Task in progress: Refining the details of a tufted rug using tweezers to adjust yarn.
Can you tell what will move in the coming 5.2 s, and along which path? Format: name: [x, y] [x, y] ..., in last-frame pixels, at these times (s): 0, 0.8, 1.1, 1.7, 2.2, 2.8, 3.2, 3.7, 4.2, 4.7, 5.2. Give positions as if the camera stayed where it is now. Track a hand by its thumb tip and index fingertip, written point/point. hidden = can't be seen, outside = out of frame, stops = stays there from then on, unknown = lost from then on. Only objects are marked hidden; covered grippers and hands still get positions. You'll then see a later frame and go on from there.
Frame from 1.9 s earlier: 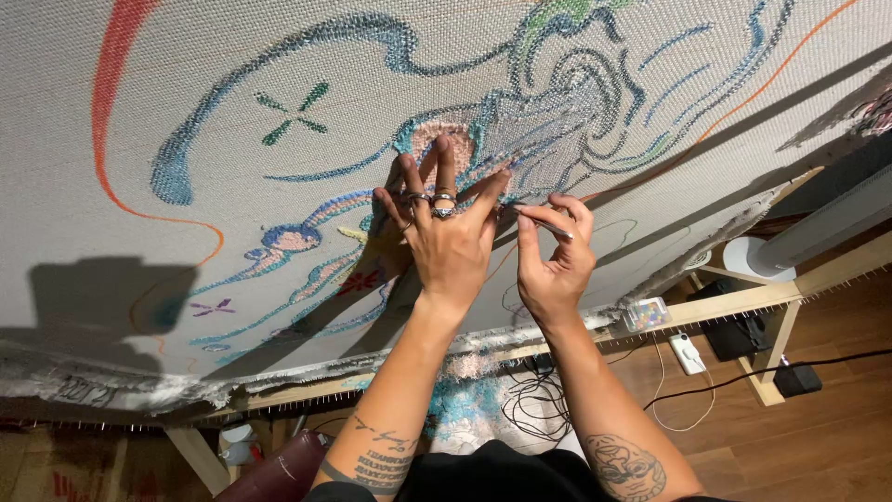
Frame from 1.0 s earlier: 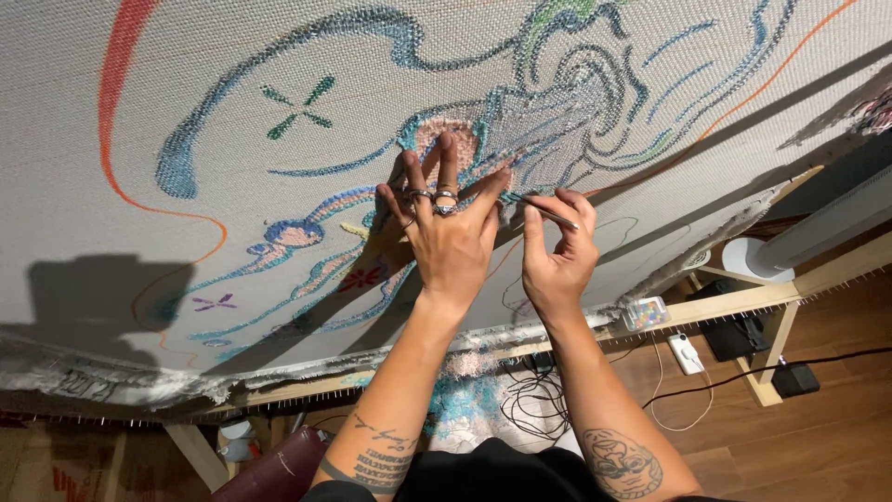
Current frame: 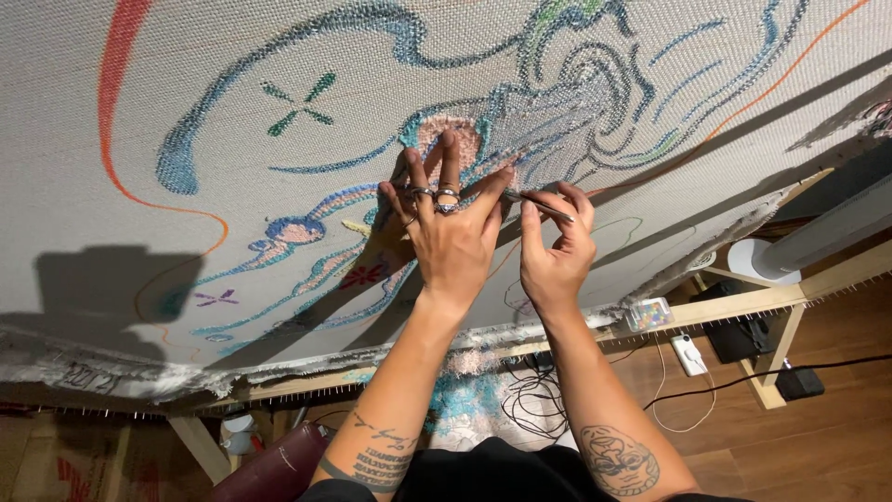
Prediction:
metal tweezers: [541, 205] [550, 199] [556, 209] [550, 197] stops
right hand: [526, 204]/[530, 194] [534, 197]/[534, 194] [532, 207]/[535, 198] [531, 194]/[534, 186] [538, 201]/[544, 188] [533, 196]/[537, 186] [534, 197]/[538, 187] [535, 195]/[542, 180] [534, 202]/[537, 190] [535, 192]/[541, 180] [540, 197]/[545, 184]

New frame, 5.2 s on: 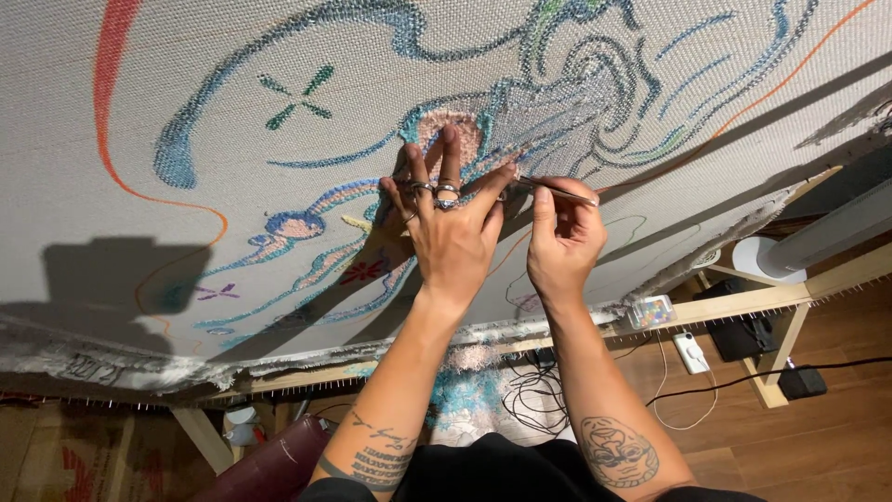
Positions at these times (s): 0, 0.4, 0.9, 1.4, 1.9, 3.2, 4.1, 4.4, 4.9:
left hand: [500, 201]/[515, 170] [498, 202]/[513, 170] [497, 202]/[513, 169] [511, 205]/[511, 182] stops

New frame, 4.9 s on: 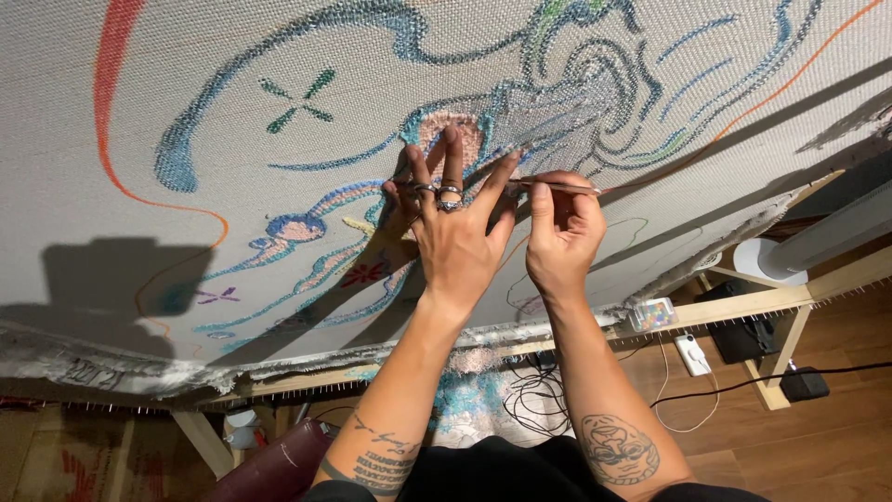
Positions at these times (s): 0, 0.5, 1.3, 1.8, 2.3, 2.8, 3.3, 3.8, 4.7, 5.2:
metal tweezers: [559, 187] [558, 180] [562, 185] [562, 184] [566, 189] [558, 194] [576, 194] [559, 189] [566, 191] [559, 193]
left hand: [517, 205]/[523, 157] [518, 205]/[523, 158] [517, 206]/[524, 158] [515, 209]/[522, 158] [516, 209]/[520, 159] [525, 206]/[500, 186] [516, 194]/[510, 195] [511, 234]/[499, 233] [527, 219]/[503, 189] [519, 214]/[498, 192]
right hand: [537, 186]/[538, 179] [533, 180]/[533, 176] [534, 182]/[534, 174] [532, 182]/[536, 173] [536, 188]/[537, 181] [535, 190]/[537, 181] [553, 192]/[557, 183] [538, 185]/[542, 178] [543, 188]/[544, 183] [538, 191]/[537, 185]

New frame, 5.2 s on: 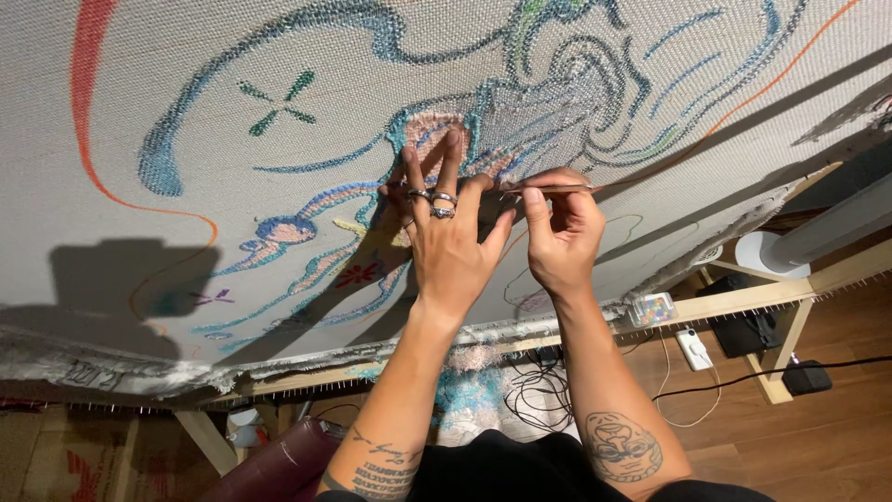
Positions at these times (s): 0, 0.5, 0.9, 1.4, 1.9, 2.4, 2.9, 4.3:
metal tweezers: [551, 190] [574, 186] [559, 189] [545, 178] [558, 186] [552, 184] [552, 191] [545, 185]
left hand: [512, 212]/[490, 190] [508, 174]/[501, 175] [495, 209]/[499, 205] [515, 231]/[496, 221] [517, 211]/[494, 205] [517, 200]/[493, 200] [513, 203]/[500, 179] [516, 209]/[510, 159]
right hand: [529, 188]/[528, 182] [553, 190]/[555, 180] [537, 188]/[541, 180] [525, 176]/[529, 169] [534, 190]/[535, 184] [529, 183]/[533, 174] [529, 192]/[530, 186] [520, 184]/[524, 177]

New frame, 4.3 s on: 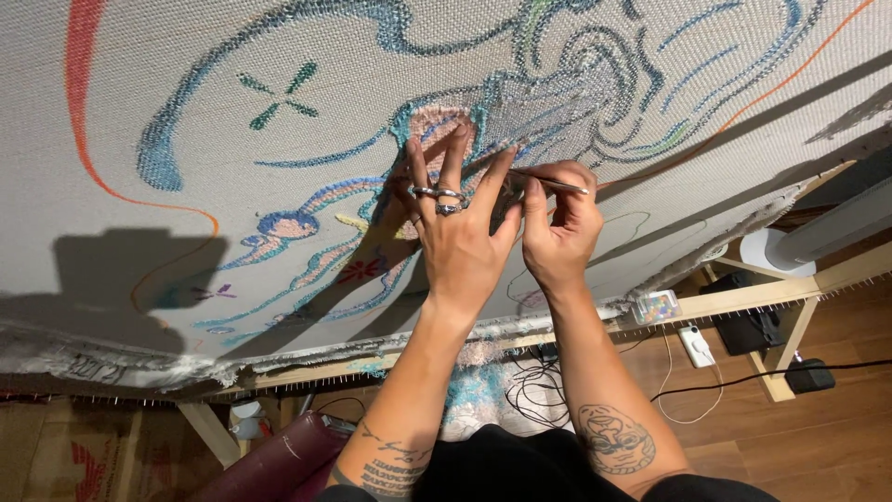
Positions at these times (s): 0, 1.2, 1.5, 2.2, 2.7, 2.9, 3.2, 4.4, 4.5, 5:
metal tweezers: [552, 181] [548, 185] [550, 193] [551, 187] [560, 190] [548, 187] [547, 188] [565, 190] [570, 189] [550, 185]
left hand: [521, 205]/[515, 154] [518, 207]/[512, 154] [519, 206]/[515, 154] [518, 206]/[512, 152] [515, 205]/[512, 153] [516, 203]/[512, 153] [513, 203]/[511, 153] [512, 200]/[500, 181] stops
right hand: [525, 179]/[530, 172] [525, 184]/[530, 175] [526, 193]/[528, 184] [530, 183]/[530, 176] [533, 186]/[539, 177] [525, 184]/[529, 175] [526, 185]/[527, 178] [542, 194]/[543, 188] [544, 189]/[547, 179] [527, 182]/[532, 174]

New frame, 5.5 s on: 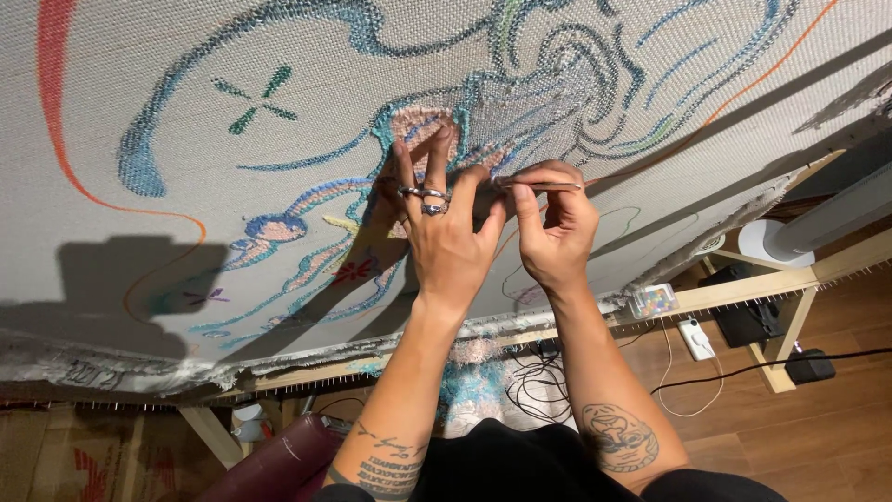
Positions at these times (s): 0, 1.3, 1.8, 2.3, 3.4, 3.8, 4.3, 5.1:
metal tweezers: [541, 185] [548, 191] [536, 191] [563, 203] [547, 242] [526, 260] [551, 243] [524, 234]
left hand: [503, 198]/[486, 176] [482, 218]/[486, 218] [502, 207]/[487, 209] [512, 198]/[495, 189] [445, 267]/[446, 259] [477, 260]/[467, 270] [502, 221]/[494, 227] [500, 228]/[483, 198]
right hand: [517, 184]/[519, 175] [524, 192]/[525, 184] [513, 185]/[516, 178] [542, 201]/[543, 193] [526, 229]/[531, 229] [512, 257]/[511, 253] [527, 230]/[533, 228] [506, 220]/[510, 223]

